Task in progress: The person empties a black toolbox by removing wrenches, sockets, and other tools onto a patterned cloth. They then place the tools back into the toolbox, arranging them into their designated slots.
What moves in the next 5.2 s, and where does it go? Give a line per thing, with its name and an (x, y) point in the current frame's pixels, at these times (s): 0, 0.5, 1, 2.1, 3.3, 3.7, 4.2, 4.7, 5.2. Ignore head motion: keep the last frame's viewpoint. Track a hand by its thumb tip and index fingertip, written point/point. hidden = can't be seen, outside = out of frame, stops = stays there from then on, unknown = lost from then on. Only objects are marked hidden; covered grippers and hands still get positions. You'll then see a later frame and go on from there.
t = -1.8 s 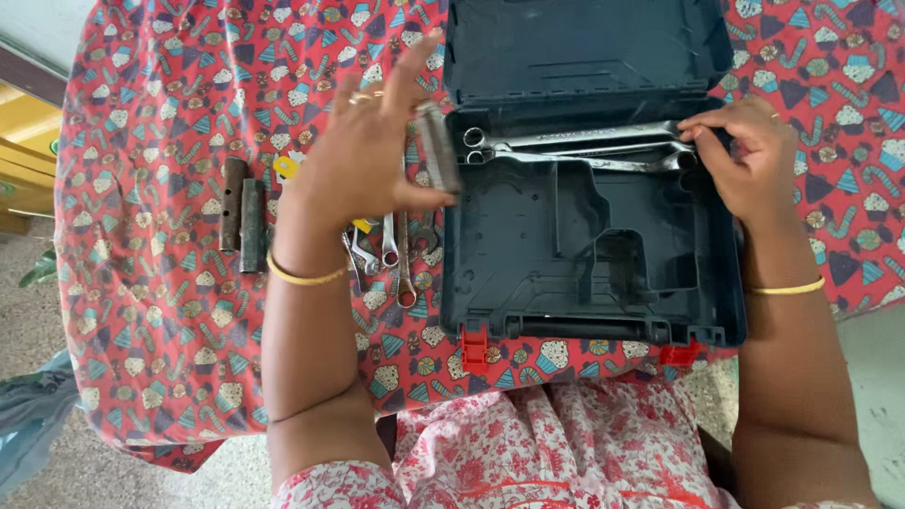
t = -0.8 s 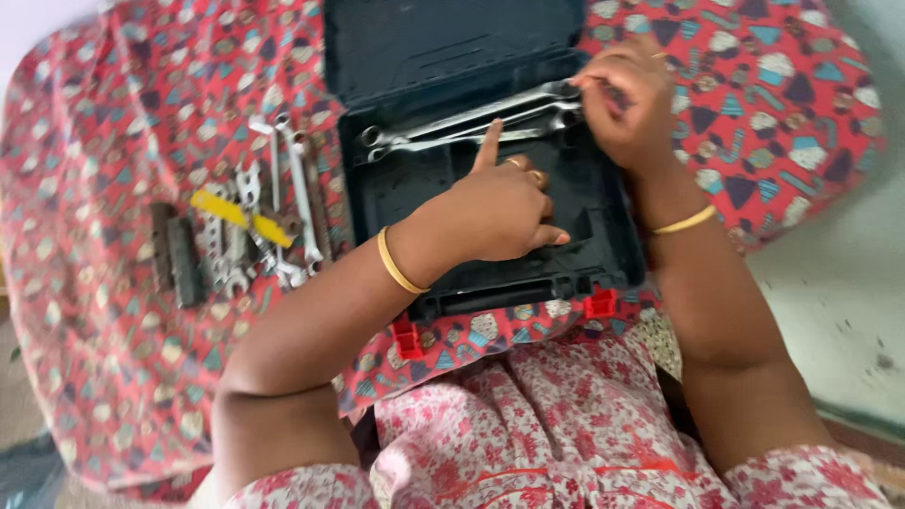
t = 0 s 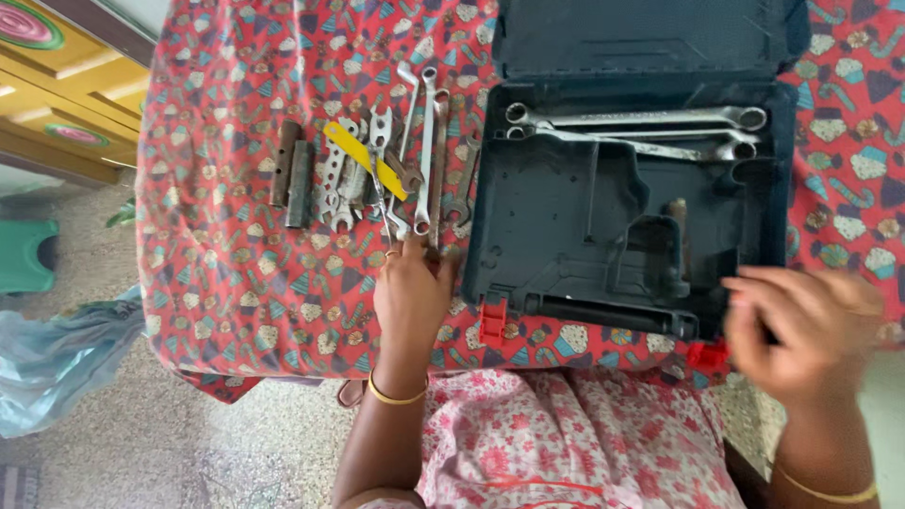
long rusty ring spanner: (438, 170) (426, 184) (631, 132) (653, 112) stops
large rusty open-end wrench: (404, 175) (404, 175) hidden hidden (715, 188) (712, 205) (710, 215) stops
silver ring spanner: (426, 150) (426, 150) (426, 150) (426, 150) (426, 150) (426, 150) (426, 150) (429, 94) (648, 74)
left hand: (447, 255)/(419, 246) (401, 252)/(404, 249) (500, 189)/(501, 179) (425, 138)/(442, 109) (701, 131)/(699, 94) (696, 170)/(714, 109) (447, 61)/(433, 23) (425, 115)/(422, 116) (604, 84)/(650, 58)
right hand: (750, 297)/(748, 296) (702, 286)/(705, 279) (698, 284)/(704, 277) (888, 301)/outside (717, 328)/(716, 305) (720, 329)/(716, 306) (773, 296)/(801, 280) (747, 305)/(827, 247) (688, 346)/(835, 255)

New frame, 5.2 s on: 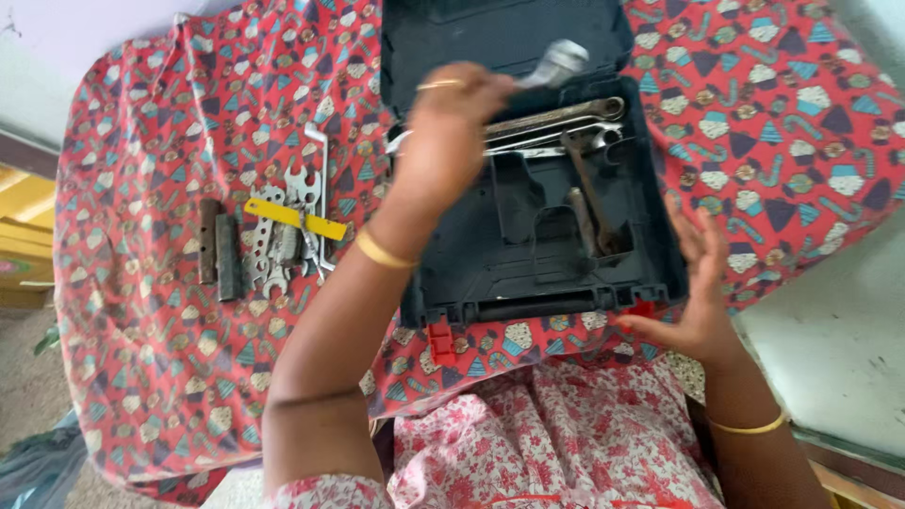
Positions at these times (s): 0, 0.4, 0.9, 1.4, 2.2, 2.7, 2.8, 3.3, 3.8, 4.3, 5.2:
silver ring spanner: (495, 96) (494, 130) (504, 135) stops
silver offset ring spanner: (324, 198) (324, 198) (324, 198) (317, 128) (525, 137) (517, 136) (515, 136) (527, 138) (513, 146) stops
thin small wrench: (308, 240) (308, 240) (308, 240) (308, 240) (308, 240) (308, 240) (308, 240) (308, 240) (308, 240) (308, 240) (361, 198)
left hand: (477, 110)/(505, 83) (567, 122)/(570, 114) (297, 136)/(288, 122) (329, 136)/(312, 117) (608, 130)/(609, 119) (585, 131)/(581, 125) (585, 130)/(581, 127) (589, 143)/(584, 130) (583, 137)/(582, 133) (274, 148)/(246, 138) (368, 206)/(353, 179)
right hand: (615, 318)/(699, 209) (615, 315)/(675, 221) (624, 315)/(671, 210) (624, 319)/(670, 216) (615, 321)/(662, 224) (610, 325)/(651, 230) (610, 325)/(652, 230) (611, 322)/(655, 230) (618, 322)/(658, 232) (633, 314)/(694, 203) (561, 298)/(556, 280)

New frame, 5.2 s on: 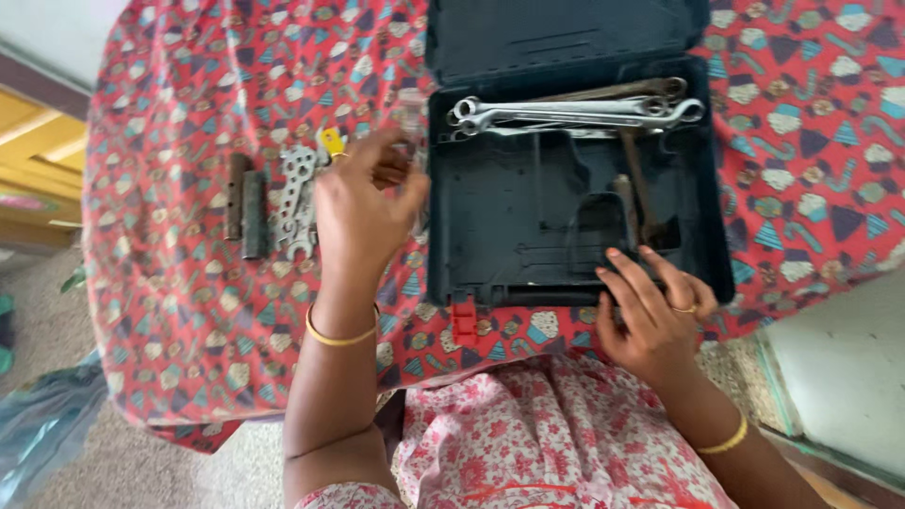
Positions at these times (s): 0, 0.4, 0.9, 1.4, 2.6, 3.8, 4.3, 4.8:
thin small wrench: (413, 163) (516, 238) (512, 221) stops
flat yellow blade: (334, 144) (334, 144) (359, 168) (459, 187) (496, 212) stops
dark open-end wrench: (420, 185) (420, 185) (420, 185) (420, 185) (394, 181) (513, 180) stops
flat silver spanner: (348, 165) (348, 165) (348, 165) (348, 165) (348, 165) hidden (501, 213) (486, 203)
silver ribbed metal cylinder: (324, 195) (324, 195) (324, 195) (324, 195) (324, 195) (324, 195) (324, 195) (336, 176)
left hand: (416, 171)/(403, 140) (528, 194)/(525, 174) (381, 175)/(331, 159) (451, 209)/(445, 202) (390, 174)/(374, 147) (358, 135)/(352, 110) (510, 161)/(508, 111) (342, 183)/(331, 162)
right hand: (606, 289)/(604, 270) (608, 289)/(604, 269) (609, 289)/(606, 263) (605, 288)/(600, 265) (610, 287)/(606, 262) (740, 281)/(734, 257) (809, 232)/(764, 176) (740, 232)/(727, 153)

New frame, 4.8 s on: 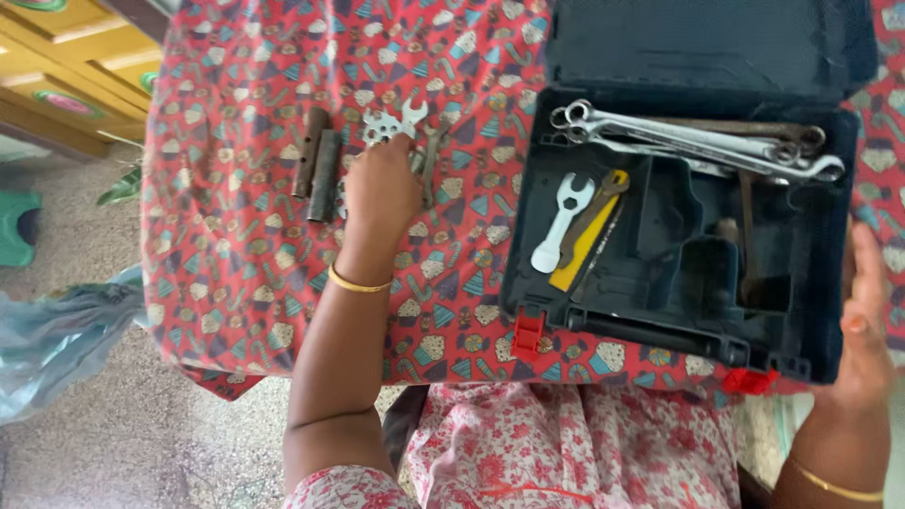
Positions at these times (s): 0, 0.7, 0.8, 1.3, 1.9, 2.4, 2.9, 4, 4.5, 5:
silver ribbed metal cylinder: (417, 163) (782, 252) (756, 266) (737, 267) stops
flat multi-hole wrench: (378, 130) (378, 130) (378, 130) (378, 130) (425, 128) (575, 236) (567, 238) stops
shiny open-end wrench: (410, 123) (410, 123) (410, 123) (410, 123) (410, 123) (410, 123) (410, 123) hidden (446, 134) (569, 243)
left hand: (417, 168)/(410, 145) (787, 249)/(798, 197) (770, 257)/(761, 221) (469, 123)/(449, 89) (453, 141)/(414, 98) (610, 216)/(577, 179) (395, 145)/(380, 114) (399, 164)/(400, 132) (457, 158)/(436, 115) (565, 218)/(583, 193)
right hand: (851, 319)/(846, 228) (792, 328)/(866, 235) (788, 327)/(861, 236) (788, 318)/(835, 235) (798, 315)/(846, 237) (794, 313)/(835, 235) (799, 303)/(833, 230) (790, 307)/(831, 243) (782, 310)/(819, 246) (778, 309)/(814, 251)

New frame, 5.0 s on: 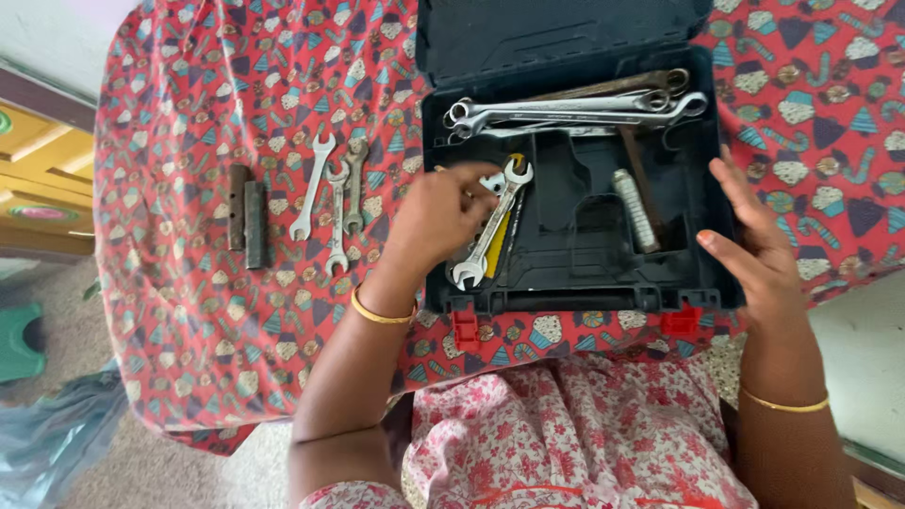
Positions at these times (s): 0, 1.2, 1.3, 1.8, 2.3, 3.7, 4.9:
dull grey open-end wrench: (355, 187) (377, 219) (399, 217) (502, 219) stops
tarnished open-end wrench: (338, 216) (338, 216) (338, 216) (338, 216) (341, 197) (485, 201) (485, 201)
silver open-end wrench: (312, 187) (312, 187) (312, 187) (312, 187) (312, 187) (329, 164) (464, 218)
left hand: (484, 199)/(497, 171) (375, 243)/(356, 209) (400, 252)/(379, 205) (414, 207)/(423, 186) (352, 214)/(327, 185) (341, 195)/(306, 157) (288, 256)/(218, 232)
right hand: (700, 239)/(716, 176) (633, 310)/(636, 289) (636, 305)/(637, 288) (637, 300)/(643, 280) (636, 293)/(643, 280) (641, 299)/(649, 283) (677, 312)/(816, 312)

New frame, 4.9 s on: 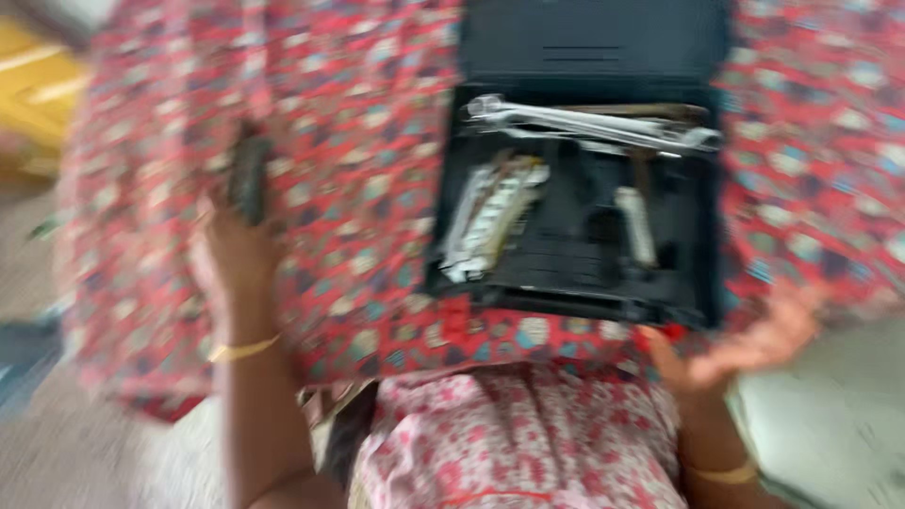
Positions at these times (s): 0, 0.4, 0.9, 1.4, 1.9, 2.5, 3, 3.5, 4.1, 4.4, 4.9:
long rusty ring spanner: (615, 109) (615, 109) (615, 109) (615, 109) (615, 109) (615, 109) (615, 109) (615, 109) (662, 113) (646, 115) (638, 118)
silver ring spanner: (580, 117) (580, 117) (580, 117) (580, 117) (580, 117) (580, 117) (580, 117) (520, 121) (518, 108) (498, 114) (494, 113)
silver offset ring spanner: (598, 131) (598, 131) (598, 131) (598, 131) (598, 131) (598, 131) (598, 131) (530, 130) (529, 118) (616, 133) (620, 134)
dark grey tube socket: (252, 181) (408, 198) (664, 219) (662, 196) (662, 196) (662, 196) (662, 196) (662, 196) (662, 196) (662, 196) hidden
rusty brown tube socket: (238, 156) (238, 156) (238, 156) (238, 156) (247, 155) (641, 234) (660, 216) (660, 216) (660, 216) (652, 214) (630, 190)
left hand: (283, 229)/(217, 194) (378, 180)/(364, 165) (668, 164)/(657, 156) (433, 76)/(441, 49) (254, 173)/(232, 157) (621, 241)/(664, 227) (629, 137)/(680, 105) (591, 149)/(604, 112) (600, 150)/(605, 115) (599, 164)/(592, 119) (590, 160)/(606, 112)
right hand: (648, 329)/(771, 333) (639, 333)/(754, 276) (633, 333)/(728, 278) (636, 336)/(712, 277) (687, 326)/(730, 246) (683, 288)/(682, 261) (687, 295)/(692, 259) (684, 294)/(687, 257) (636, 349)/(658, 314) (640, 280)/(667, 244) (605, 211)/(658, 211)

